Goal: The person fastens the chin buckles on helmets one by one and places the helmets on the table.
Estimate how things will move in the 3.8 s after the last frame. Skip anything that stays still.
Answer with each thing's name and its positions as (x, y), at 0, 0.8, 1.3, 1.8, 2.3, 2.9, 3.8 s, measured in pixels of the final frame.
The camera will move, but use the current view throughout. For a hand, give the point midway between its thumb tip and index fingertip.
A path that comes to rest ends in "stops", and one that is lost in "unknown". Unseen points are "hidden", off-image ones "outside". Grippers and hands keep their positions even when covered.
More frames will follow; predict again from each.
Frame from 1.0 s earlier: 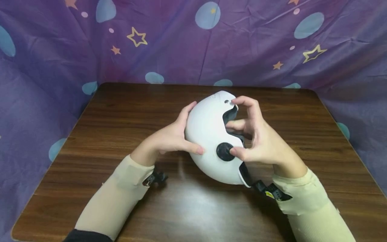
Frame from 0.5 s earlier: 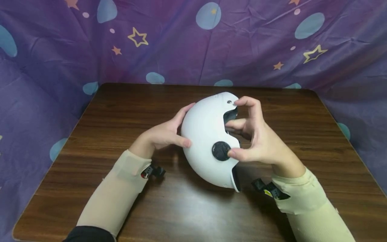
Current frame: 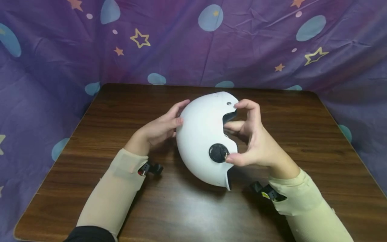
white helmet: (207, 140) (203, 135) (199, 129) (198, 128) (201, 129) (202, 132) (199, 140)
left hand: (193, 108) (182, 111) (175, 112) (175, 113) (181, 114) (187, 117) (193, 124)
right hand: (235, 132) (238, 128) (236, 127) (229, 124) (223, 130) (225, 129) (221, 138)

